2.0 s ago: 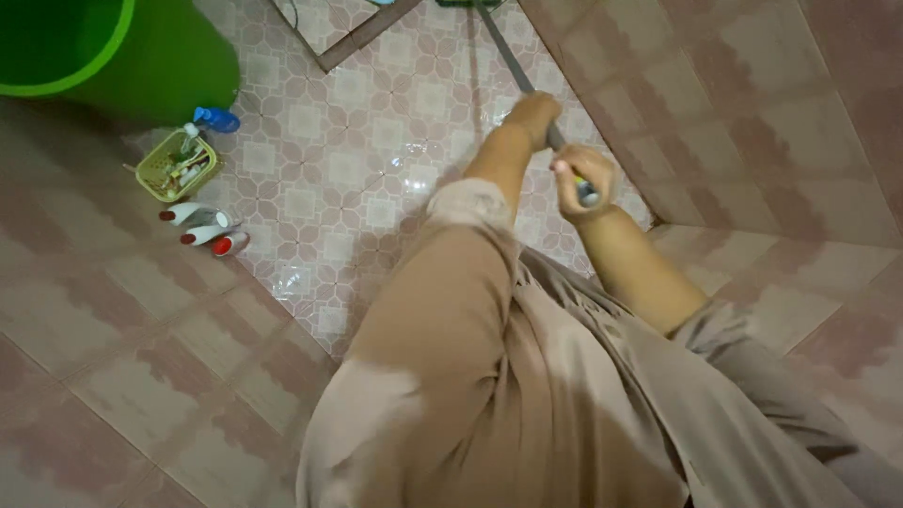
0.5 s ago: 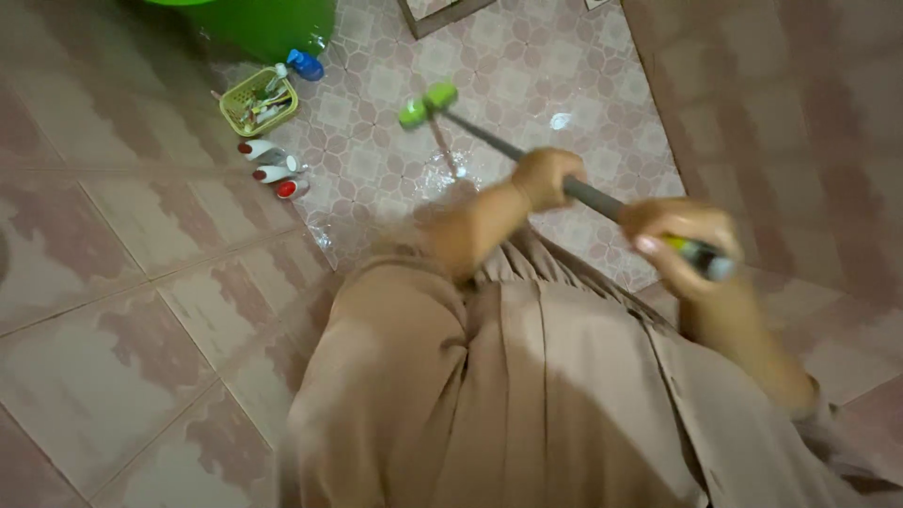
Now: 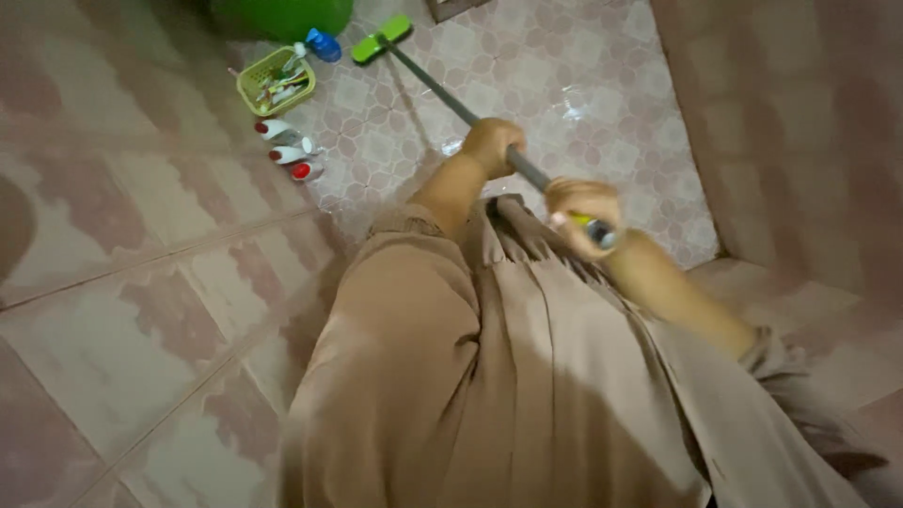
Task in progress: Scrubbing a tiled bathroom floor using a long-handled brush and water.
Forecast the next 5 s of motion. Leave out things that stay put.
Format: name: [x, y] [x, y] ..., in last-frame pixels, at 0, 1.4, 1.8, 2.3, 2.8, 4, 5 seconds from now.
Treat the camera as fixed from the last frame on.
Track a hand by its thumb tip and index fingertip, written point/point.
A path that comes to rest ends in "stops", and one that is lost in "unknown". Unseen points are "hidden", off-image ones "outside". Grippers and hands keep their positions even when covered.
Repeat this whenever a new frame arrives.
long-handled floor brush with green head: [460, 110] [494, 195] [481, 169] [558, 199] [625, 205] [729, 234] [613, 174]
left hand: [525, 159]/[522, 154] [560, 213]/[556, 205] [528, 195]/[524, 198] [611, 218]/[598, 218] [665, 241]/[656, 239] [735, 289]/[729, 282] [634, 209]/[627, 206]
right hand: [566, 215]/[570, 226] [629, 292]/[644, 302] [573, 289]/[583, 296] [676, 312]/[686, 321] [733, 337]/[739, 353] [848, 363]/[846, 376] [694, 299]/[694, 309]

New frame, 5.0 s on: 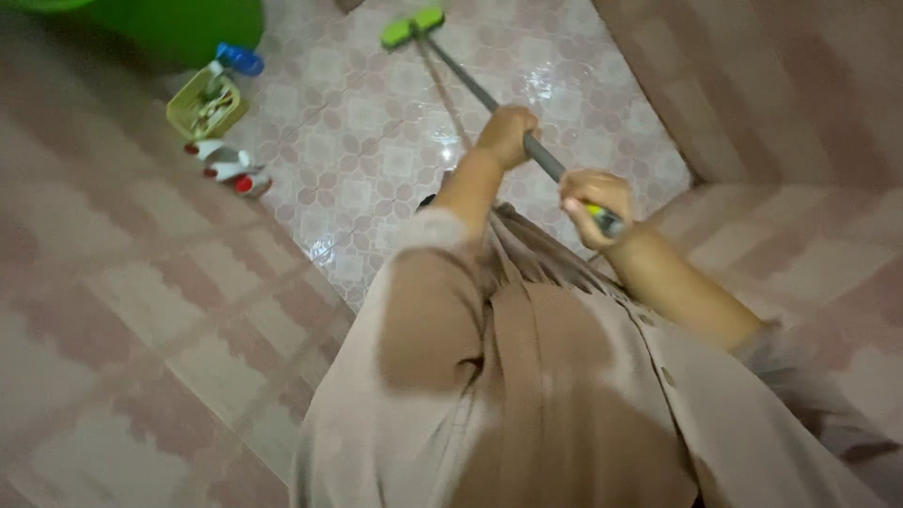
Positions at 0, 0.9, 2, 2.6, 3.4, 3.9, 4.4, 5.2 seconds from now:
long-handled floor brush with green head: [487, 102] [328, 114] [379, 190] [400, 210] [348, 267] [505, 180] [523, 150] [560, 127]
left hand: [542, 142]/[534, 141] [429, 123]/[423, 119] [455, 166]/[449, 163] [482, 182]/[477, 177] [438, 249]/[435, 243] [563, 220]/[561, 215] [456, 203]/[447, 191] [398, 180]/[416, 195]
right hand: [569, 204]/[574, 215] [411, 155]/[433, 163] [507, 202]/[526, 198] [559, 179]/[555, 182] [473, 308]/[479, 306] [578, 287]/[573, 290] [473, 223]/[464, 170] [493, 170]/[496, 166]

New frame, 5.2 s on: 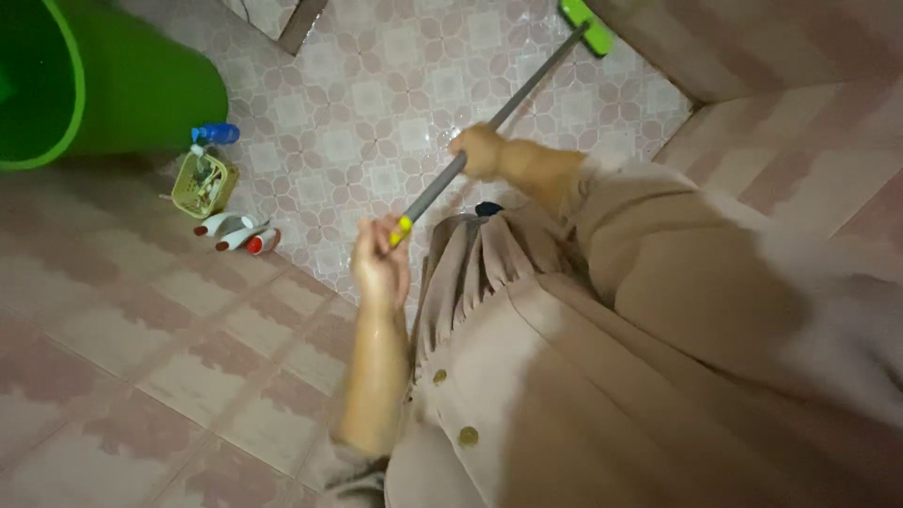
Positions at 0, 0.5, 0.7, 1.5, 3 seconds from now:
long-handled floor brush with green head: [501, 117] [449, 134] [481, 111] [559, 133] [315, 112]
left hand: [349, 231]/[371, 239] [293, 282]/[328, 295] [339, 246]/[371, 265] [384, 183]/[402, 212] [210, 263]/[226, 265]
right hand: [458, 171]/[459, 167] [412, 199]/[408, 193] [438, 175]/[439, 170] [485, 175]/[499, 166] [318, 183]/[320, 177]

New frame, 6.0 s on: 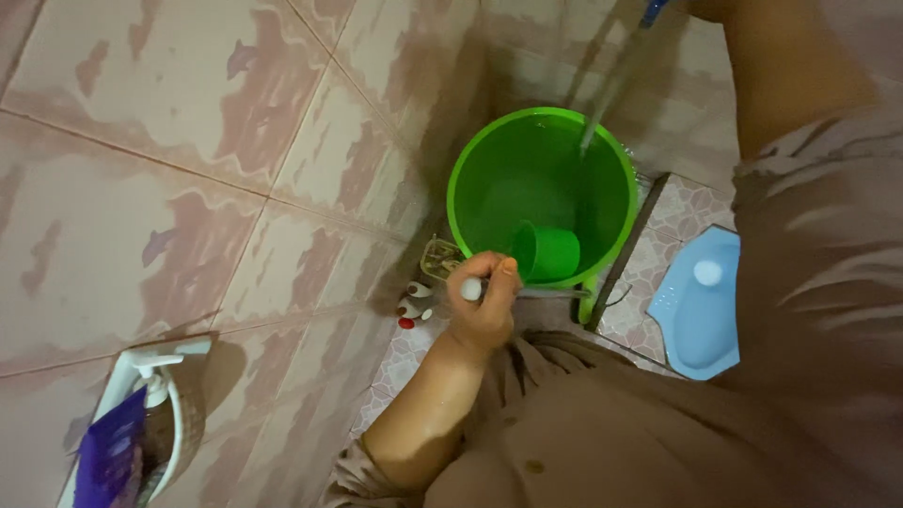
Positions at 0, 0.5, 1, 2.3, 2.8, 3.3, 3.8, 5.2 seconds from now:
long-handled floor brush with green head: [533, 294] [557, 305] [560, 313] [491, 468] outside outside outside outside
left hand: [508, 263]/[501, 289] [528, 279]/[524, 295] [530, 285]/[528, 298] [337, 499]/outside outside outside outside outside

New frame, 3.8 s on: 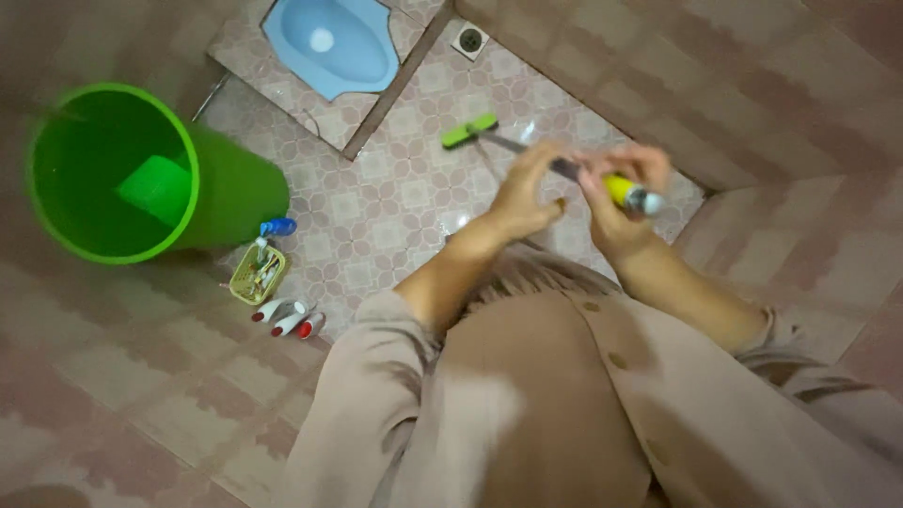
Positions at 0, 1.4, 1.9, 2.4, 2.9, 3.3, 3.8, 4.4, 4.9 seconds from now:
long-handled floor brush with green head: [559, 165] [494, 112] [484, 120] [492, 116] [530, 110] [559, 168] [618, 211] [667, 236] [694, 254]
left hand: [563, 199]/[557, 141] [549, 173]/[553, 169] [555, 165]/[551, 171] [546, 172]/[544, 167] [578, 168]/[570, 163] [603, 221]/[605, 221] [671, 266]/[665, 262] [687, 309]/[686, 298] [688, 325]/[697, 319]
right hand: [583, 176]/[610, 158] [584, 149]/[577, 165] [553, 150]/[566, 146] [520, 182]/[527, 195] [584, 176]/[582, 190] [639, 243]/[634, 253] [737, 282]/[732, 289] [757, 319]/[749, 330] [799, 361]/[780, 368]

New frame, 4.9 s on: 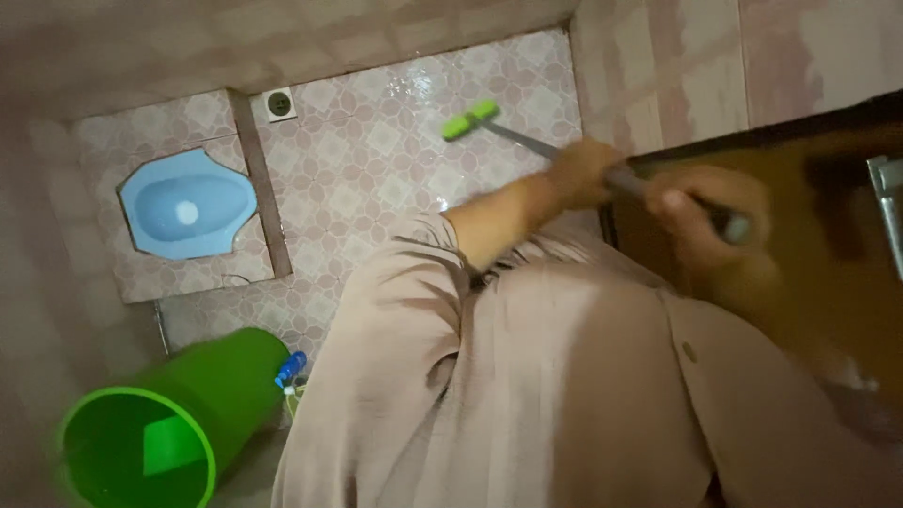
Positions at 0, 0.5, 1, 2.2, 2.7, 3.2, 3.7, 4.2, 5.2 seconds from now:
long-handled floor brush with green head: [547, 151] [593, 116] [622, 157] [427, 228] [367, 314] [388, 392] [394, 436] [361, 444] [380, 405]
left hand: [612, 191]/[615, 179] [621, 180]/[619, 167] [674, 217]/[689, 205] [510, 207]/[502, 210] [438, 273]/[433, 275] [459, 317]/[458, 313] [457, 346]/[451, 341] [416, 355]/[415, 354] [454, 346]/[445, 344]
right hand: [671, 194]/[665, 210] [711, 202]/[685, 207] [764, 259]/[735, 265] [513, 263]/[523, 264] [442, 373]/[449, 368] [457, 450]/[473, 435] outside/[469, 496] outside/[443, 496] [461, 476]/[475, 472]

